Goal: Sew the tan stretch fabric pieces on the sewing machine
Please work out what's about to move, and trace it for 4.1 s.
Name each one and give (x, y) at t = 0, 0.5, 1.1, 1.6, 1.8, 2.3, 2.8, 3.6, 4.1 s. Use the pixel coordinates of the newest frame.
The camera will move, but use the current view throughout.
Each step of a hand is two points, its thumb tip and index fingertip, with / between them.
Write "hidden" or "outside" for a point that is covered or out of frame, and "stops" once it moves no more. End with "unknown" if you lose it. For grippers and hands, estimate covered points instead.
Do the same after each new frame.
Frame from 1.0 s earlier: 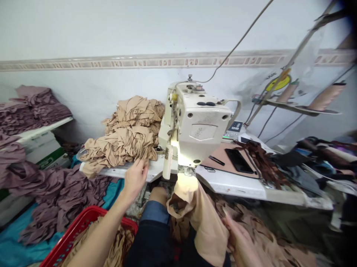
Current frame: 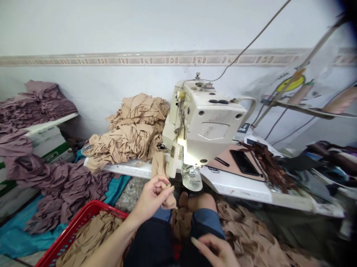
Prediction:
tan stretch fabric piece: (162, 178) (177, 221) (201, 243) (191, 223) (191, 218) (193, 204) (198, 190) (179, 185) (191, 226)
left hand: (170, 185)/(167, 184) (179, 200)/(177, 192) (193, 233)/(190, 246) (181, 208)/(185, 203) (179, 200)/(184, 203) (185, 182)/(181, 187) (189, 168)/(184, 166) (170, 178)/(168, 183) (182, 222)/(179, 217)
right hand: (187, 239)/(190, 244) (177, 217)/(180, 222) (198, 230)/(200, 237) (200, 210)/(200, 221) (204, 207)/(202, 217) (206, 186)/(206, 195) (210, 175)/(209, 182) (177, 206)/(177, 198) (185, 226)/(200, 240)

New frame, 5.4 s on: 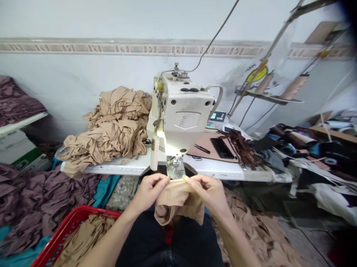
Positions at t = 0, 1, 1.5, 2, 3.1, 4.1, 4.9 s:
tan stretch fabric piece: (178, 198) (176, 184) (184, 197) hidden hidden hidden hidden
tan stretch fabric piece: hidden hidden hidden (132, 155) (183, 219) (174, 204) (178, 182)
left hand: (168, 179)/(169, 187) (166, 161)/(163, 163) (127, 158)/(125, 156) (136, 165)/(135, 167) (182, 223)/(182, 222) (165, 188)/(170, 194) (171, 162)/(166, 162)
right hand: (187, 179)/(189, 187) (191, 174)/(192, 184) (201, 196)/(195, 204) unknown

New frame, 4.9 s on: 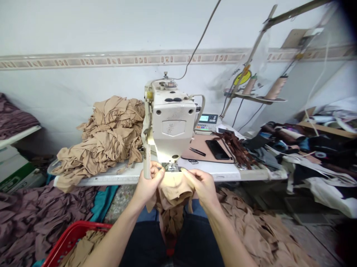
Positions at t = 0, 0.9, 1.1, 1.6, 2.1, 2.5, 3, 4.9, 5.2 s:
tan stretch fabric piece: (174, 189) (157, 188) (159, 192) (177, 252) (171, 222) (173, 208) (175, 194) hidden hidden
tan stretch fabric piece: hidden hidden hidden hidden hidden hidden hidden (132, 154) (135, 162)
left hand: (166, 169)/(161, 169) (145, 178)/(145, 181) (153, 183)/(152, 190) (176, 236)/(174, 229) (164, 208)/(169, 201) (164, 190)/(167, 195) (165, 172)/(159, 174) (130, 158)/(132, 160) (137, 178)/(139, 180)
right hand: (183, 170)/(185, 178) (181, 198)/(180, 209) (162, 200)/(162, 194) (171, 252)/(189, 247) (176, 204)/(180, 215) (181, 187)/(182, 197) (182, 172)/(183, 180) unknown

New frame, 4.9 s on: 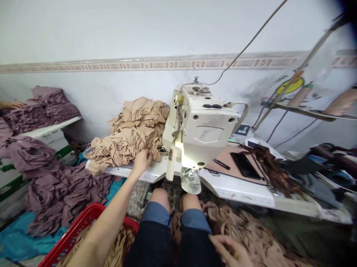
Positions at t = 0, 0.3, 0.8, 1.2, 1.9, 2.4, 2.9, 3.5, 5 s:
tan stretch fabric piece: (152, 151) (157, 160) (177, 234) (193, 241) (190, 218) (190, 209) (192, 191) (174, 194) (185, 233)
left hand: (150, 154)/(151, 157) (157, 175)/(159, 178) (173, 226)/(171, 226) (188, 227)/(182, 237) (181, 203)/(185, 210) (184, 188)/(183, 195) (189, 172)/(181, 172) (167, 181)/(163, 185) (182, 214)/(187, 211)

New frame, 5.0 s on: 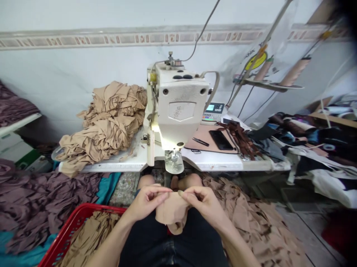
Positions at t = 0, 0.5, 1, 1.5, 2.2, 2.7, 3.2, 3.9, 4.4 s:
tan stretch fabric piece: (172, 211) (173, 193) (177, 185) (179, 179) (182, 190) hidden hidden hidden hidden
tan stretch fabric piece: hidden hidden hidden hidden hidden hidden (128, 148) (161, 211) (178, 231)
left hand: (168, 195)/(173, 191) (165, 178)/(167, 183) (167, 162)/(162, 166) (168, 155)/(163, 158) (130, 139)/(129, 141) (124, 141)/(123, 139) (131, 160)/(131, 162) (166, 213)/(166, 197) (176, 215)/(176, 218)
right hand: (182, 192)/(183, 201) (186, 177)/(187, 185) (189, 162)/(189, 170) (191, 162)/(190, 168) (194, 193)/(191, 196) unknown

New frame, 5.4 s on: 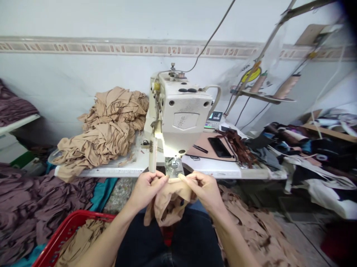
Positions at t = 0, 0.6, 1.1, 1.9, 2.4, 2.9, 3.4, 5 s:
tan stretch fabric piece: (170, 199) (176, 185) (166, 186) (172, 224) (178, 231) (177, 210) (175, 198) (175, 185)
left hand: (167, 178)/(166, 183) (173, 162)/(166, 161) (154, 175)/(152, 178) (167, 199)/(165, 199) (175, 217)/(171, 224) (166, 195)/(171, 200) (169, 177)/(167, 184) (166, 161)/(163, 160)
right hand: (183, 176)/(185, 185) (187, 164)/(189, 173) (192, 187)/(190, 188) (169, 224)/(182, 234) (182, 218)/(187, 226) (184, 194)/(186, 205) (186, 175)/(187, 184) (190, 176)/(190, 186)

